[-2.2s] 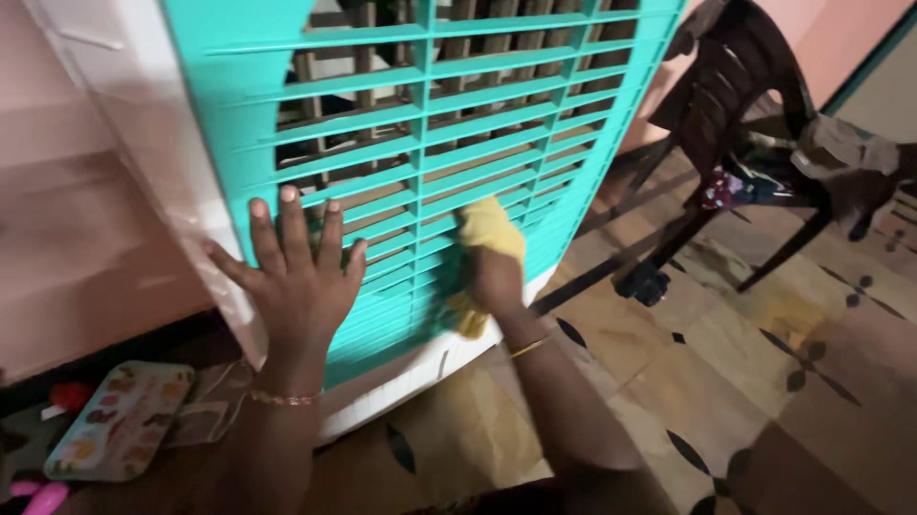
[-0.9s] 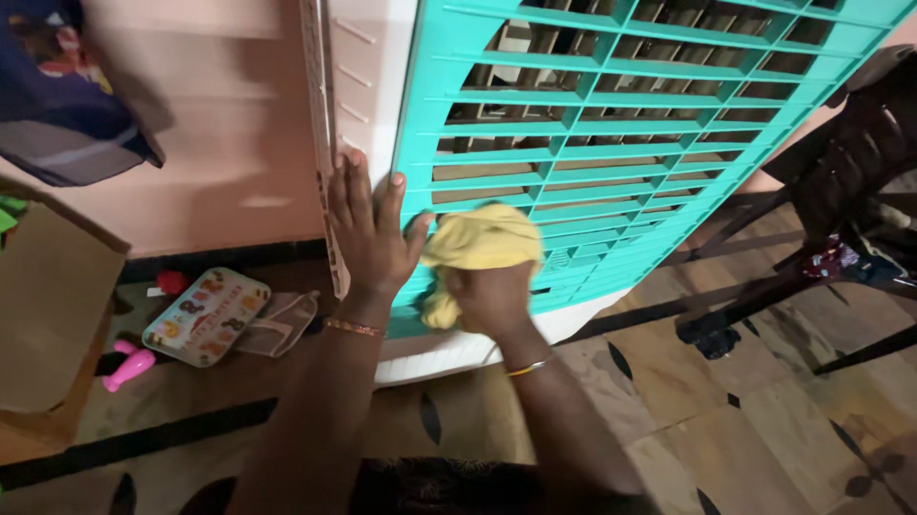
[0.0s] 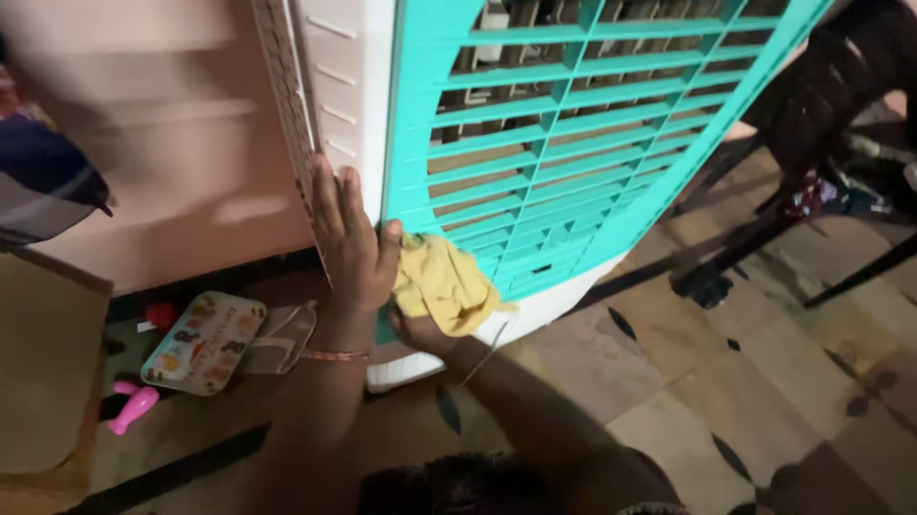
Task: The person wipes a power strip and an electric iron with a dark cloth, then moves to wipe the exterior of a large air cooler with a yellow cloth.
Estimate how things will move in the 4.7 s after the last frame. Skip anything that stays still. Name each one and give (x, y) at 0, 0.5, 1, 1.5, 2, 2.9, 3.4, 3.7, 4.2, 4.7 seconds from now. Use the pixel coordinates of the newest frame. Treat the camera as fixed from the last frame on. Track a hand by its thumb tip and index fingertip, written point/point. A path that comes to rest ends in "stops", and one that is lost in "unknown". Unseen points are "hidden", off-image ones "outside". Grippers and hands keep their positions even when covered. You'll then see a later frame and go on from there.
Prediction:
yellow cloth: (444, 283) (458, 312) (484, 294) (513, 277) (511, 286) (577, 306) (548, 265) (558, 253) (544, 274) (635, 224)
left hand: (395, 219)/(351, 168) (404, 244)/(355, 209) (466, 208)/(427, 166) (419, 198)/(420, 155) (421, 208)/(417, 165) (558, 260)/(554, 255) (493, 244)/(498, 228) (496, 242)/(495, 226) (490, 242)/(490, 224) (544, 243)/(550, 222)
right hand: (392, 289)/(382, 252) (417, 324)/(404, 297) (431, 289)/(425, 263) (487, 266)/(476, 258) (467, 293)/(457, 278) (625, 266)/(618, 251) (541, 257)/(543, 221) (516, 265)/(523, 219) (542, 260)/(534, 222) (624, 226)/(628, 198)

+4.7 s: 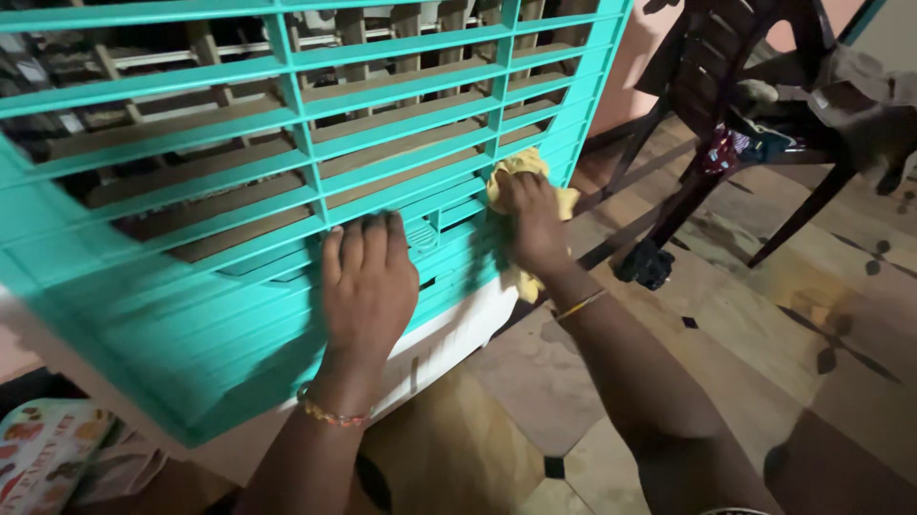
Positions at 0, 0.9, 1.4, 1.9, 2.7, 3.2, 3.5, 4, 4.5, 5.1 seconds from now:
yellow cloth: (527, 200) (518, 219) (504, 267) (505, 254) (455, 305) (463, 286) (441, 282) (431, 290) (371, 317) (367, 313)
left hand: (391, 244)/(391, 212) (385, 254)/(389, 218) (393, 261)/(390, 221) (386, 260)/(388, 218) (387, 271)/(388, 223) (377, 283)/(393, 249) (340, 294)/(322, 259) (326, 283)/(315, 248) (290, 304)/(293, 260) (170, 310)/outside
right hand: (516, 206)/(510, 168) (503, 199)/(505, 167) (488, 221)/(499, 197) (483, 232)/(481, 192) (459, 266)/(459, 197) (473, 254)/(478, 200) (441, 274)/(448, 227) (436, 263)/(429, 232) (376, 306)/(372, 261) (362, 326)/(341, 286)

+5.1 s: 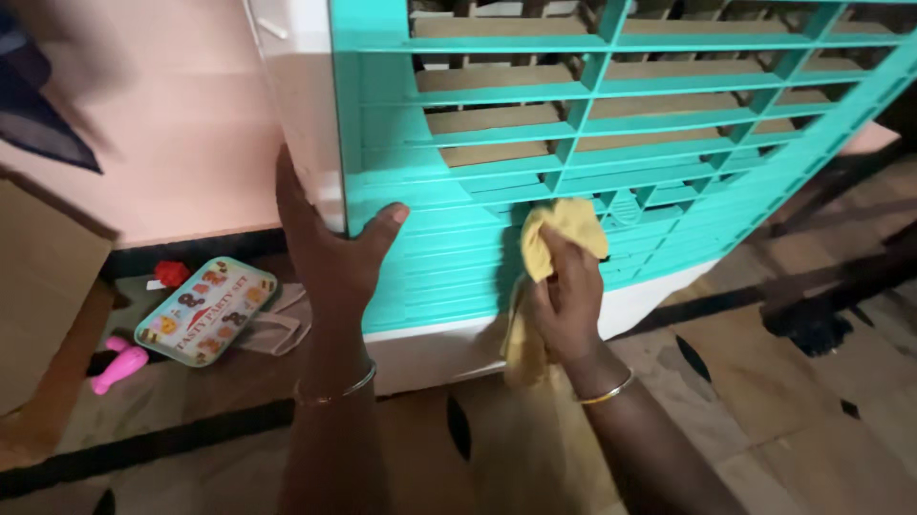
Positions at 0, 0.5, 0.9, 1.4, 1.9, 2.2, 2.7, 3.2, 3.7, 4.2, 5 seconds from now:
yellow cloth: (552, 265) (521, 270) (529, 270) (435, 292) (405, 249) (413, 337) (437, 326) (604, 289) (655, 284) (671, 278) (692, 260)
left hand: (400, 205)/(289, 149) (397, 218)/(287, 150) (398, 223)/(288, 157) (290, 231)/(288, 178) (305, 268)/(303, 220) (359, 280)/(310, 248) (373, 310)/(319, 283) (585, 287)/(615, 261) (691, 222)/(706, 196) (697, 206)/(719, 172) (697, 205)/(707, 181)
right hand: (538, 277)/(540, 230) (497, 275)/(506, 217) (530, 263)/(518, 218) (427, 305)/(414, 268) (396, 286)/(384, 249) (409, 358)/(401, 336) (417, 340)/(413, 314) (542, 297)/(554, 267) (611, 255)/(630, 239) (615, 247)/(631, 223) (652, 234)/(684, 216)

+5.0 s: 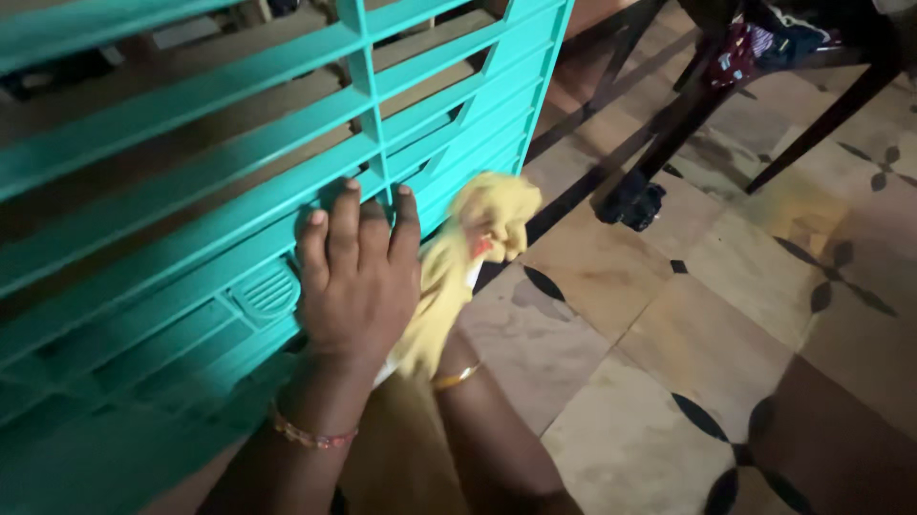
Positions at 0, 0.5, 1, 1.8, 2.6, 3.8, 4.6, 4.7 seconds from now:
yellow cloth: (466, 250) (496, 225) (448, 315) (495, 266) (406, 348) (224, 513) (436, 372) (428, 360)
left hand: (400, 230)/(401, 191) (398, 229)/(398, 193) (375, 228)/(393, 195) (372, 232)/(389, 200) outside outside (219, 440)/(215, 426) (211, 397)/(196, 377)
right hand: (410, 238)/(438, 199) (435, 198)/(457, 159) (402, 319)/(409, 286) (386, 316)/(386, 287) (302, 441)/(288, 415) outside (441, 321)/(438, 322) (477, 269)/(475, 255)

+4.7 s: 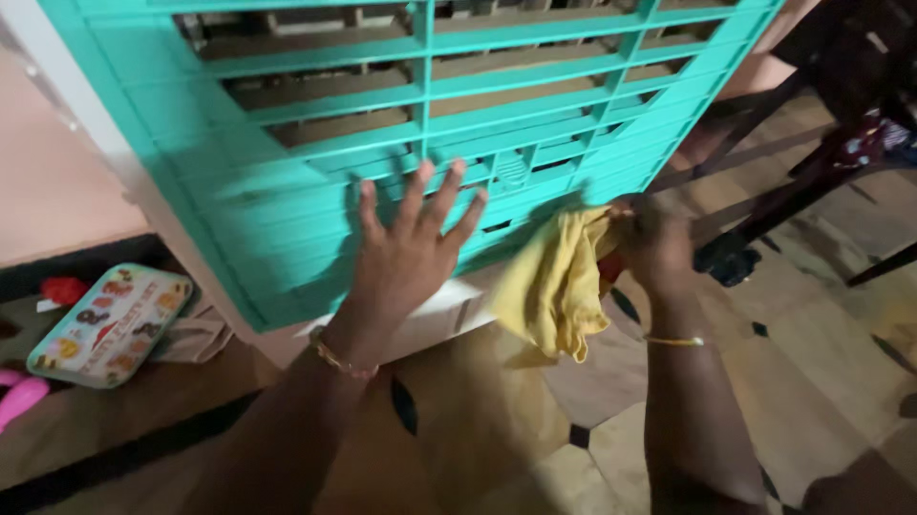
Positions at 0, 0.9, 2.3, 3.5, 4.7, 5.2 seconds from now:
yellow cloth: (559, 283) (548, 165) (506, 142) hidden hidden hidden
left hand: (456, 221)/(480, 188) (450, 158)/(456, 112) outside outside outside outside
right hand: (624, 217)/(622, 211) (503, 200)/(488, 169) (510, 82)/(506, 9) unknown

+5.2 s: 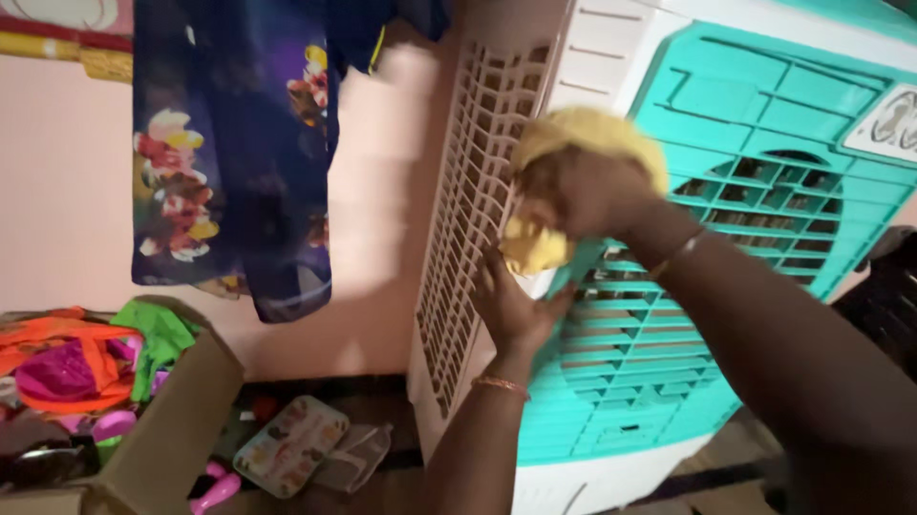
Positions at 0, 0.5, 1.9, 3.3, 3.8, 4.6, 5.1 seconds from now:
yellow cloth: (573, 179) (553, 211) (652, 363) (677, 303) (699, 297) (673, 309) (657, 310)
left hand: (572, 284)/(491, 242) (537, 302)/(501, 253) (667, 374)/(650, 311) (640, 227)/(643, 147) (640, 224)/(644, 145) (612, 235)/(636, 185) (609, 226)/(636, 185)
right hand: (530, 218)/(526, 198) (512, 194)/(520, 150) (710, 327)/(702, 296) (678, 237)/(680, 221) (673, 244)/(676, 208) (647, 278)/(643, 247) (647, 254)/(645, 237)

